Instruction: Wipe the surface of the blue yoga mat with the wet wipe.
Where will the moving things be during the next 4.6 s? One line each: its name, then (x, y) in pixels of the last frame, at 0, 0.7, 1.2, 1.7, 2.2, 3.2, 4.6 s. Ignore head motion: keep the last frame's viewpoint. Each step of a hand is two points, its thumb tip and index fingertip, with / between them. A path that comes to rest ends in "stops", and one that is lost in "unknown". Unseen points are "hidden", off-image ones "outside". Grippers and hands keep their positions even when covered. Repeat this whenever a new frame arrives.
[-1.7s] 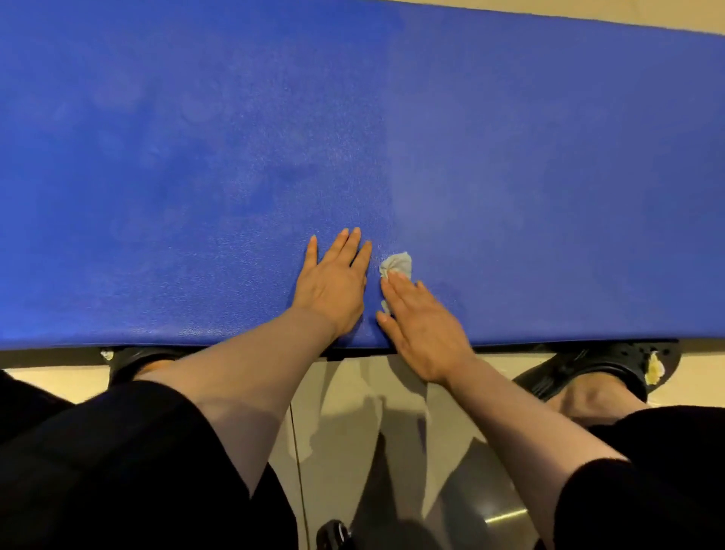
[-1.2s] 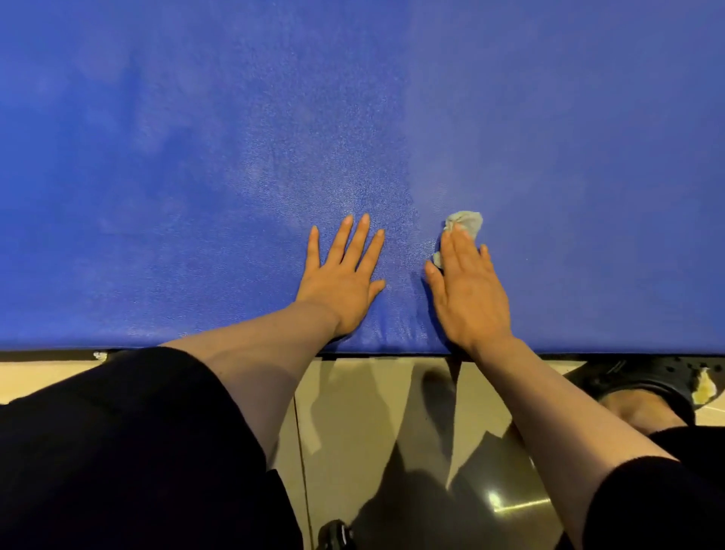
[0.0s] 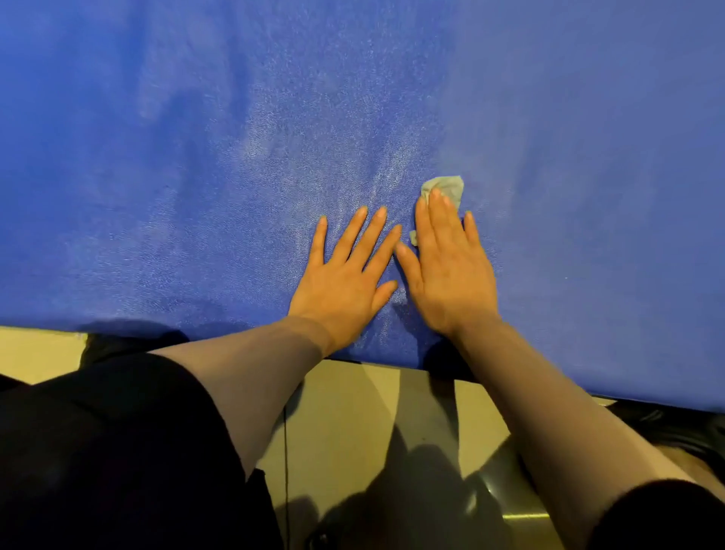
crumpled white wet wipe: (439, 197) (437, 179) (452, 138) (458, 143) (456, 83) outside outside
left hand: (392, 279)/(390, 227) (392, 278)/(390, 226) (389, 280)/(387, 228) (390, 233)/(386, 214) (401, 69)/(412, 12) (414, 44)/(411, 6) (414, 35)/outside
right hand: (399, 242)/(423, 198) (417, 228)/(435, 184) (419, 193)/(439, 151) (414, 182)/(442, 143) (419, 129)/(436, 96) outside outside

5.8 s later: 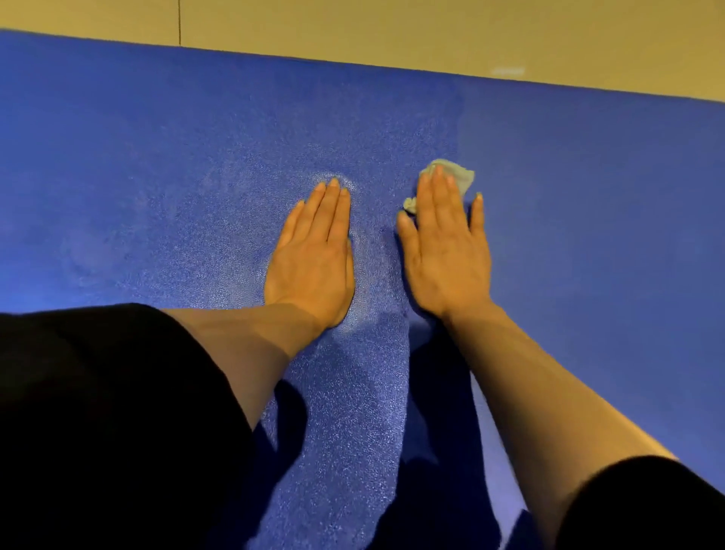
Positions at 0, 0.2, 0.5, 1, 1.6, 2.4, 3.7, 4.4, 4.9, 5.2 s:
crumpled white wet wipe: (443, 181) (399, 205) (413, 208) (386, 239) (444, 273) (455, 345) (465, 482) outside outside outside
left hand: (345, 232)/(338, 186) (345, 237)/(336, 184) (346, 236)/(337, 185) (342, 238)/(345, 191) (332, 296)/(339, 249) (342, 371)/(347, 317) outside outside outside outside
right hand: (407, 213)/(431, 171) (356, 243)/(380, 198) (360, 241)/(391, 198) (352, 282)/(367, 234) (399, 305)/(429, 259) (413, 390)/(438, 325) (416, 518)/(443, 450) outside/(421, 548) outside outside

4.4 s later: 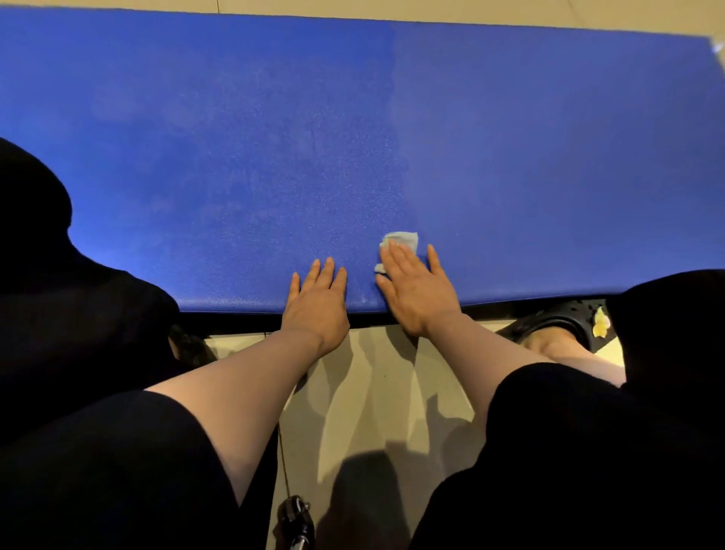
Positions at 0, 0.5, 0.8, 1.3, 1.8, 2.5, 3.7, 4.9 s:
crumpled white wet wipe: (398, 247) (424, 268) (396, 278) (420, 277) (450, 247) (415, 240) (418, 202) (416, 196)
left hand: (337, 297)/(338, 257) (345, 299)/(351, 264) (365, 300)/(373, 264) (371, 300)/(381, 264) (374, 286)/(383, 254) (389, 266)/(387, 233) (392, 242)/(387, 209) (390, 242)/(384, 209)
right hand: (383, 276)/(387, 243) (404, 300)/(412, 261) (380, 318)/(385, 275) (406, 308)/(411, 271) (432, 272)/(439, 246) (405, 269)/(400, 240) (405, 231)/(405, 207) (393, 227)/(400, 201)

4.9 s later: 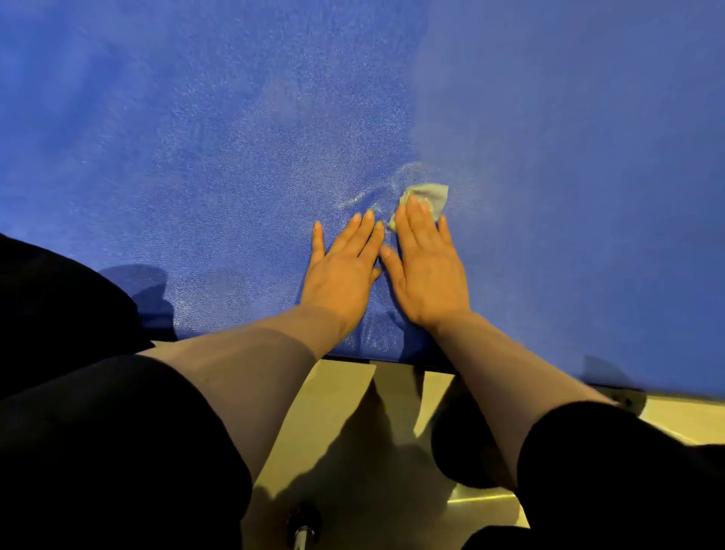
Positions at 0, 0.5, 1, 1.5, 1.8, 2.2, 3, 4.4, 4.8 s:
crumpled white wet wipe: (421, 203) (425, 185) (429, 148) (430, 73) (442, 18) outside outside outside outside
left hand: (375, 256)/(377, 211) (378, 259)/(379, 212) (370, 141)/(365, 99) (385, 58)/(381, 11) (387, 52)/(382, 6) (386, 49)/(381, 7) (385, 51)/(379, 4) (387, 53)/(381, 13) (393, 42)/outside
right hand: (382, 241)/(401, 203) (392, 223)/(405, 187) (392, 178)/(406, 154) (398, 93)/(413, 75) (406, 42)/(424, 32) (406, 16)/outside outside outside (428, 2)/outside

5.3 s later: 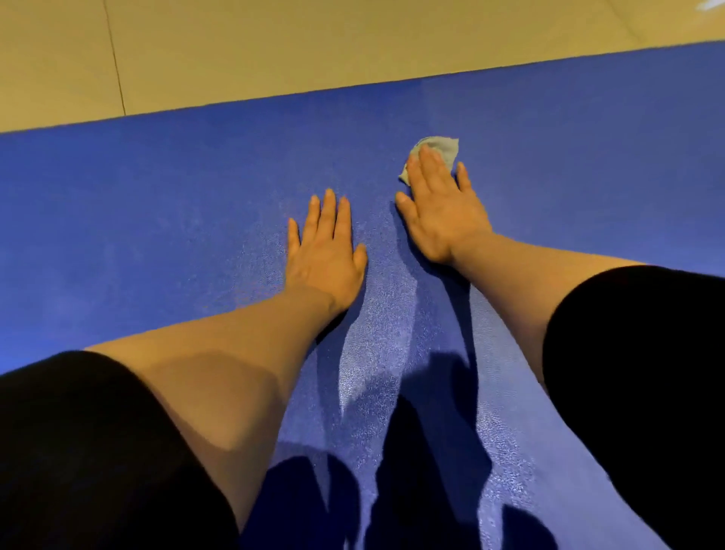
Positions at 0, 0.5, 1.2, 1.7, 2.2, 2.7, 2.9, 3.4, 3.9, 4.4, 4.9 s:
crumpled white wet wipe: (432, 156) (426, 186) (438, 229) (456, 252) (427, 294) (426, 346) (472, 343) (490, 412) (500, 518) outside outside
left hand: (358, 238)/(339, 192) (355, 260)/(337, 212) (362, 290)/(346, 242) (360, 317)/(348, 267) (371, 345)/(357, 294) (384, 413)/(374, 356) (388, 447)/(378, 386) outside/(392, 479) outside/(410, 535) outside outside
right hand: (403, 192)/(418, 152) (381, 223)/(404, 185) (415, 273)/(422, 225) (415, 294)/(436, 247) (389, 340)/(407, 289) (396, 399)/(404, 340) (446, 390)/(452, 334) (447, 465)/(461, 398) outside/(471, 500) outside/(575, 539) outside

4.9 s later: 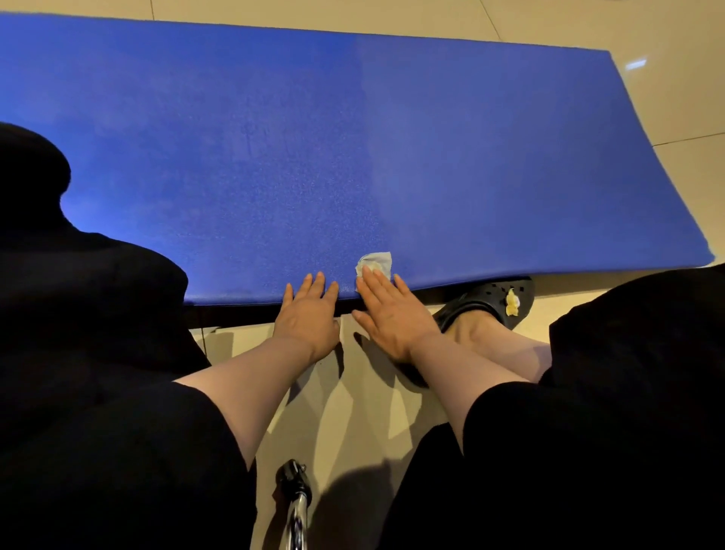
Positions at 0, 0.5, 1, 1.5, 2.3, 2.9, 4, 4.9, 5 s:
crumpled white wet wipe: (374, 266) (391, 266) (396, 267) (389, 258) (412, 224) (394, 229) (390, 228) (383, 185) (384, 188)
left hand: (333, 313)/(332, 272) (351, 307)/(356, 266) (353, 306)/(358, 267) (351, 296)/(352, 266) (352, 269)/(345, 240) (355, 271)/(350, 231) (346, 272)/(348, 230) stops
right hand: (355, 308)/(361, 272) (368, 313)/(377, 272) (372, 300)/(380, 270) (371, 288)/(373, 260) (392, 248)/(400, 224) (376, 260)/(380, 234) (366, 260)/(377, 230) (361, 201)/(368, 181) (358, 209)/(369, 188)

